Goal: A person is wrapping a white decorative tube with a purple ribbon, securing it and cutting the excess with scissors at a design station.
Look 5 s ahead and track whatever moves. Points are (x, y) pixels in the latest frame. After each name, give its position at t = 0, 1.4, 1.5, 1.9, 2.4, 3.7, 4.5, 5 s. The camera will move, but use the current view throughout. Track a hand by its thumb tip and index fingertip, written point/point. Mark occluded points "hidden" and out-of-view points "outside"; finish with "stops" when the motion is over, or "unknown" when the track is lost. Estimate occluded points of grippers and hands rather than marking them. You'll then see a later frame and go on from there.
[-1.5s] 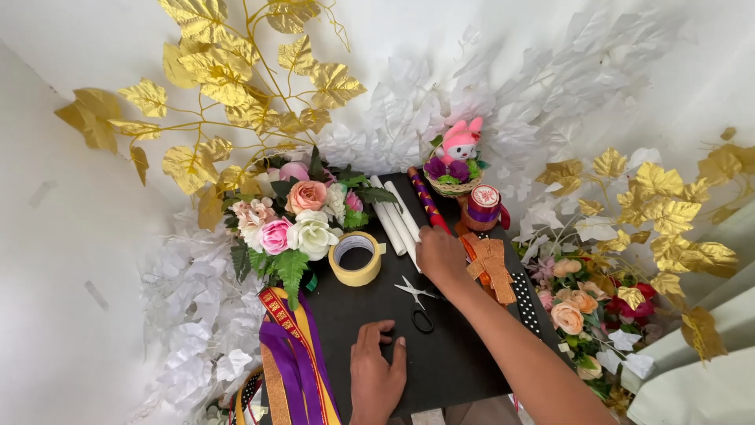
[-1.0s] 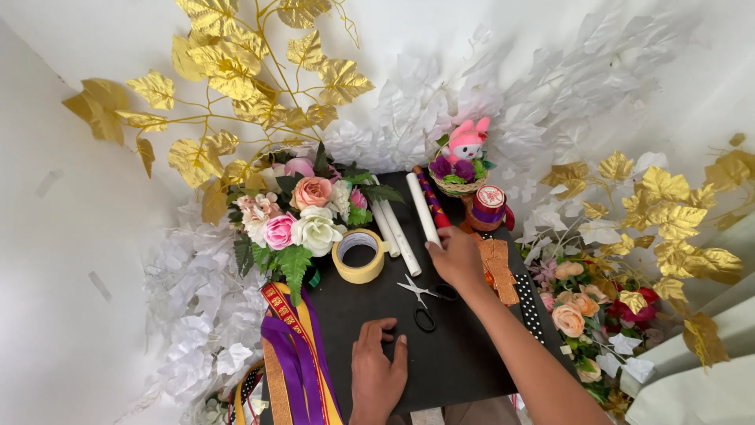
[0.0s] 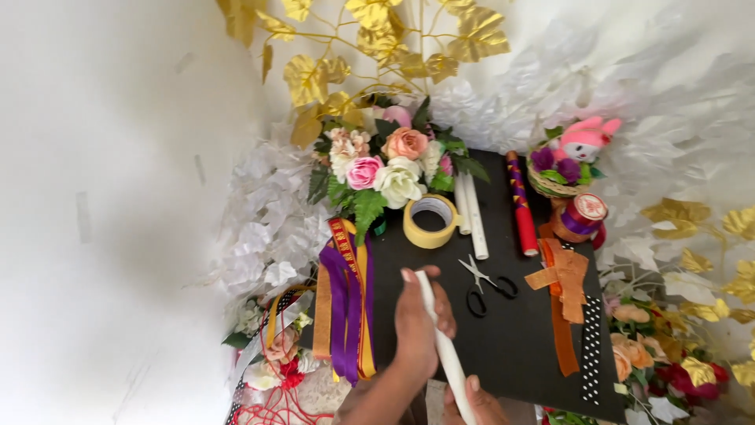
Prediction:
white tube: (446, 349) (491, 345) (491, 344) (490, 337) (491, 336) (481, 298) stops
purple satin ribbon: (340, 301) (340, 301) (340, 301) (340, 301) (340, 301) (340, 301) (340, 301) (350, 254)
left hand: (405, 271)/(442, 274) (453, 312)/(441, 314) (457, 315)/(442, 313) (453, 302)/(439, 295) (457, 304)/(444, 298) (458, 307)/(440, 274) (452, 304)/(450, 287) (384, 278)/(371, 267)
right hand: (473, 374)/(448, 398) (503, 368)/(508, 350) (502, 369)/(506, 352) (502, 361)/(506, 349) (499, 354)/(502, 348) (489, 332)/(499, 323) (488, 326)/(503, 320) (490, 326)/(502, 319)

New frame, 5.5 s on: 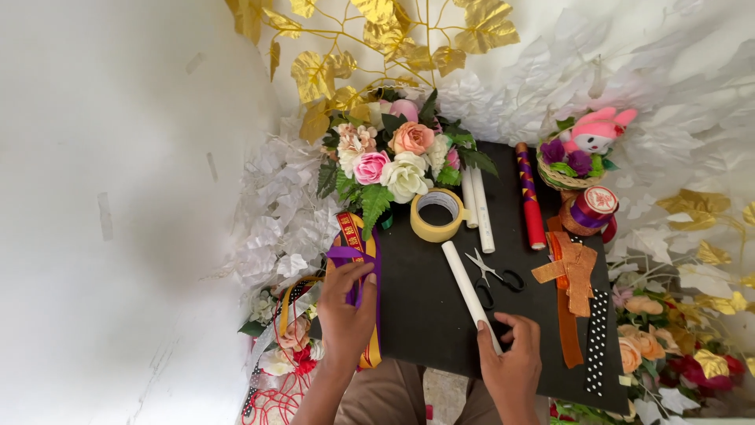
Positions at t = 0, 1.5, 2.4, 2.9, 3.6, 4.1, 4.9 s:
purple satin ribbon: (350, 266) (516, 348) (460, 410) (476, 363) (467, 334) (459, 325) (460, 320)
black-handled scissors: (490, 275) (490, 275) (490, 275) (490, 275) (490, 275) (500, 283) (488, 358)
white tube: (481, 207) (481, 207) (481, 207) (481, 207) (481, 207) (489, 203) (510, 195)
left hand: (369, 276)/(373, 265) outside/(461, 423) (480, 363)/(481, 362) (476, 350)/(469, 366) (462, 335)/(464, 346) (456, 325)/(461, 333) (455, 322)/(458, 334)
right hand: (482, 327)/(495, 320) (571, 267)/(528, 267) (477, 333)/(445, 306) (484, 327)/(451, 302) (496, 298)/(503, 277) (497, 307)/(518, 297) (484, 380)/(499, 377)

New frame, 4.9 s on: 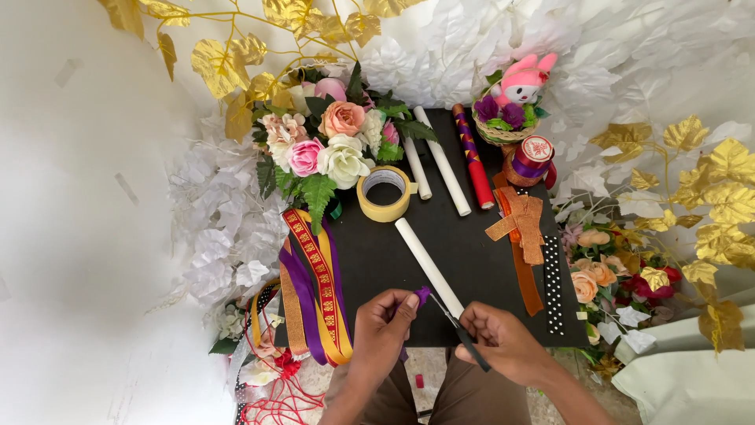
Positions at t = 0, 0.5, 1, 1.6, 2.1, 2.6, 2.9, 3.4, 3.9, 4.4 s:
purple satin ribbon: (421, 295) (421, 297) (422, 298) (418, 306) (424, 309) stops
black-handled scissors: (455, 325) (449, 329) (447, 329) (448, 331) (454, 336) (456, 337) stops
right hand: (454, 347)/(468, 340) (442, 351)/(457, 341) (440, 351)/(456, 343) (443, 354)/(458, 348) (456, 349)/(459, 352) (452, 351)/(458, 351) (455, 348)/(458, 354) (459, 348)/(459, 352) (459, 347)/(464, 355) (456, 350)/(465, 353)

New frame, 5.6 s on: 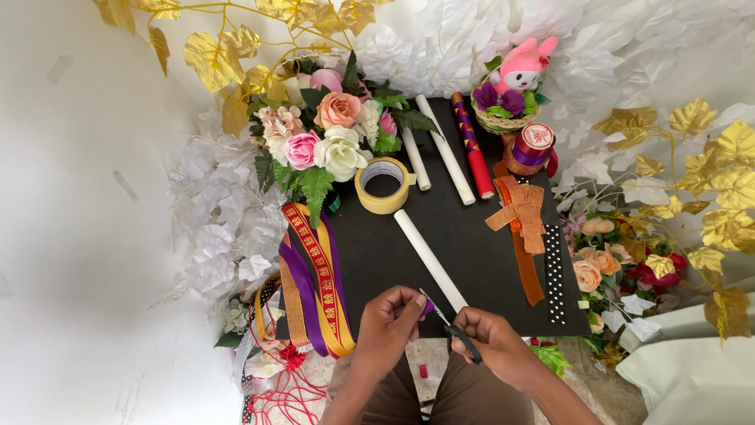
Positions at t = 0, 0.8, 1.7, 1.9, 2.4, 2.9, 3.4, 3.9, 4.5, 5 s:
purple satin ribbon: (426, 307) (413, 299) (422, 304) (422, 304) (416, 300) (421, 323) (408, 309) (406, 327) (376, 322) (398, 331)
black-handled scissors: (452, 327) (471, 312) (458, 330) (457, 329) (457, 328) (454, 335) (452, 347) (455, 343) (456, 339) (477, 264)
left hand: (422, 297)/(425, 312) (404, 292)/(410, 299) (415, 297)/(421, 305) (416, 298)/(421, 305) (410, 294)/(414, 302) (443, 324)/(440, 303) (407, 293)/(409, 302) (441, 323)/(433, 327) (382, 284)/(384, 284) (418, 321)/(410, 283)
right hand: (448, 338)/(458, 342) (462, 328)/(473, 323) (457, 349)/(467, 344) (456, 349)/(466, 345) (458, 347)/(467, 345) (460, 351)/(453, 347) (470, 354)/(448, 366) (470, 339)/(449, 370) (485, 349)/(453, 374) (475, 280)/(495, 282)

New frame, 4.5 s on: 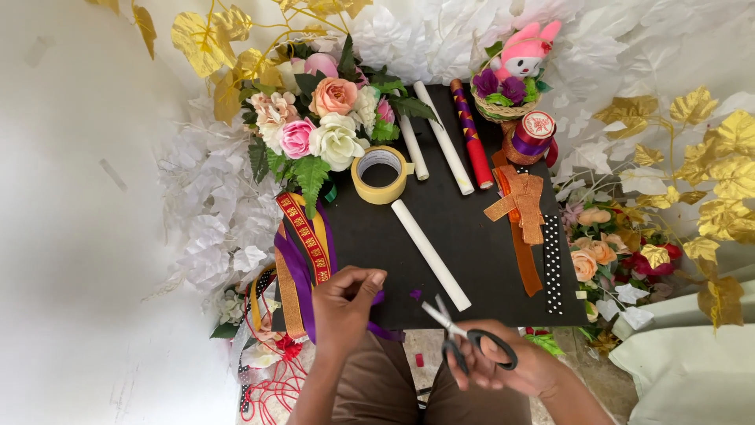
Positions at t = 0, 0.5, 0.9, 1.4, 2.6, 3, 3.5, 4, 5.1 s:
purple satin ribbon: (375, 314) (397, 322) (409, 322) (403, 292) (435, 275) (433, 274) (437, 283) (436, 277) (416, 274)
black-handled scissors: (458, 333) (477, 255) (472, 246) stops
left hand: (381, 276)/(383, 275) (417, 313)/(409, 274) (406, 284)/(418, 278) (388, 260)/(411, 259) (431, 276)/(432, 285) (432, 279)/(433, 280) (438, 282)/(437, 284) (433, 280)/(434, 269) (412, 277)/(403, 247)
right hand: (486, 341)/(453, 365) (475, 271)/(495, 273) (478, 265)/(483, 253) (414, 333)/(415, 312) (451, 272)/(445, 273) (437, 284)/(431, 272) (437, 288)/(437, 289) (443, 284)/(442, 285) (479, 263)/(488, 241)

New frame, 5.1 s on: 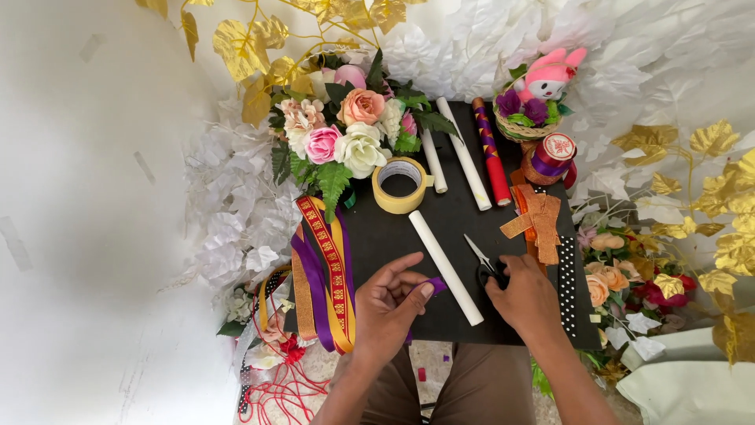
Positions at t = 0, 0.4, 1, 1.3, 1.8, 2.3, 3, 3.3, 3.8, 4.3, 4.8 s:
black-handled scissors: (486, 263) (490, 274) (478, 324) (477, 325) (475, 327) (476, 323) (474, 320) (475, 321) (486, 326) (480, 328) (478, 329)
left hand: (430, 288)/(423, 257) (434, 289)/(428, 256) (439, 293)/(432, 260) (439, 292)/(433, 262) (438, 292)/(431, 263) (442, 292)/(435, 263) (441, 290)/(433, 263) (448, 295)/(438, 260) stops
right hand: (493, 280)/(502, 259) (494, 290)/(490, 270) (477, 346)/(468, 317) (475, 349)/(468, 318) (473, 350)/(466, 320) (471, 344)/(466, 318) (470, 341)/(468, 317) (472, 342)/(469, 318) (483, 346)/(474, 323) (474, 347)/(469, 321) (474, 347)/(468, 321)

